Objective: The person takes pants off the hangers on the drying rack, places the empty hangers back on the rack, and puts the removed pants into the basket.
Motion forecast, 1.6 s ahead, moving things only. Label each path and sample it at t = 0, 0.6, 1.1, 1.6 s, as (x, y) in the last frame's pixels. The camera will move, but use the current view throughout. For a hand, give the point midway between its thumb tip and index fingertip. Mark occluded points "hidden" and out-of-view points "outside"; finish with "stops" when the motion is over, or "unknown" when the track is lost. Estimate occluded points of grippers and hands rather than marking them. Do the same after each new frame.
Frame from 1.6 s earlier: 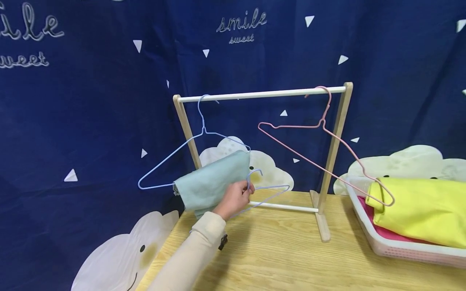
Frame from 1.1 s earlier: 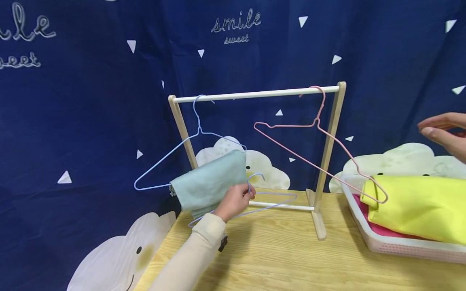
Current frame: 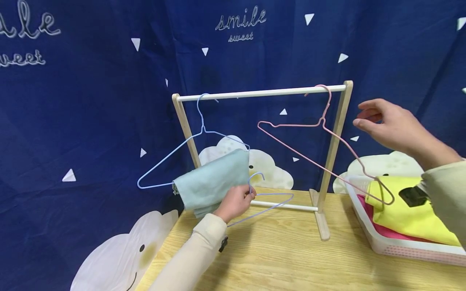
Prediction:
light blue wire hanger: (253, 203) (253, 205) (254, 211) (255, 213)
right hand: (359, 112) (351, 110) (344, 109) (339, 111)

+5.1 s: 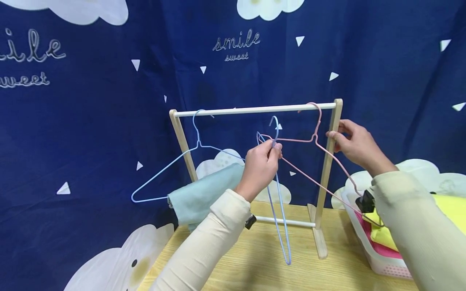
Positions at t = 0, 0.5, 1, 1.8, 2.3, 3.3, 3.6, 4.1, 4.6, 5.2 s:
light blue wire hanger: (275, 183) (273, 170) (270, 165) (272, 162) (268, 167) (286, 160) stops
left hand: (281, 149) (277, 137) (273, 131) (275, 126) (270, 135) (287, 137) (285, 135) (257, 144) (235, 148) (208, 147)
right hand: (330, 128) (330, 128) (330, 128) (330, 127) (330, 128) (330, 128) (330, 128) (331, 128) (330, 128) (330, 142)

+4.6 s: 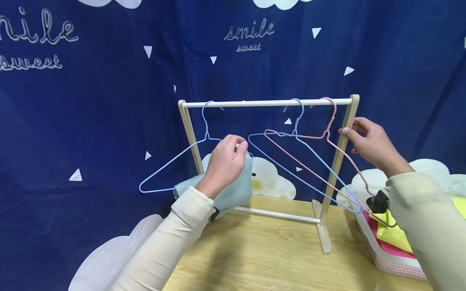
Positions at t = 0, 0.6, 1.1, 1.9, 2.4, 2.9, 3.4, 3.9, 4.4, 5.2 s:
left hand: (247, 142) (220, 140) (214, 151) (210, 152) (205, 154) (200, 157) (202, 159) (195, 147) (198, 146) (213, 139)
right hand: (344, 125) (342, 139) (347, 143) (356, 140) (351, 136) (346, 135) stops

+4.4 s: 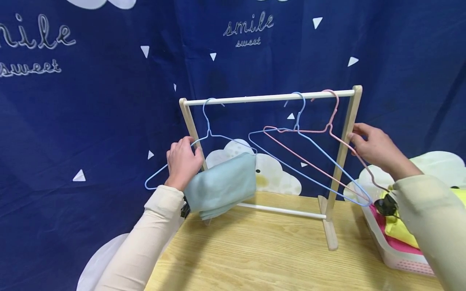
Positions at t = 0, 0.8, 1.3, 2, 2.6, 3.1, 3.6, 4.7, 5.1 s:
light blue wire hanger: (207, 154) (208, 155) (208, 155) (205, 150) (206, 152) (203, 147) (209, 158) (246, 183) (249, 187)
folded pale green pants: (221, 184) (224, 185) (224, 184) (223, 182) (224, 186) (222, 180) (225, 197) (262, 232) (260, 235)
left hand: (199, 144) (214, 137) (214, 135) (211, 130) (213, 129) (209, 124) (216, 135) (251, 162) (255, 164)
right hand: (350, 129) (350, 130) (350, 130) (350, 130) (350, 130) (350, 130) (350, 130) (352, 130) (361, 128)

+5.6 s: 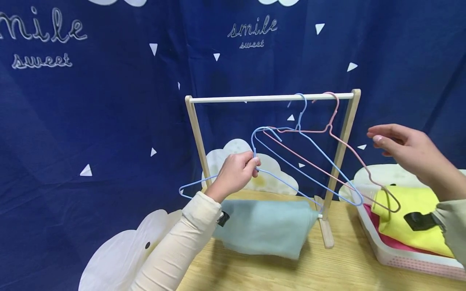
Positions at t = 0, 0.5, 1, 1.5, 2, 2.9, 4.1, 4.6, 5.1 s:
light blue wire hanger: (253, 184) (254, 184) (251, 187) (244, 185) (244, 182) (247, 184) (252, 184) stops
left hand: (260, 163) (259, 162) (255, 168) (248, 162) (247, 159) (252, 163) (257, 162) (256, 169) (256, 168)
right hand: (371, 134) (366, 146) (344, 163) (314, 202) (303, 223) (299, 210) (295, 210) (296, 209) (293, 216)

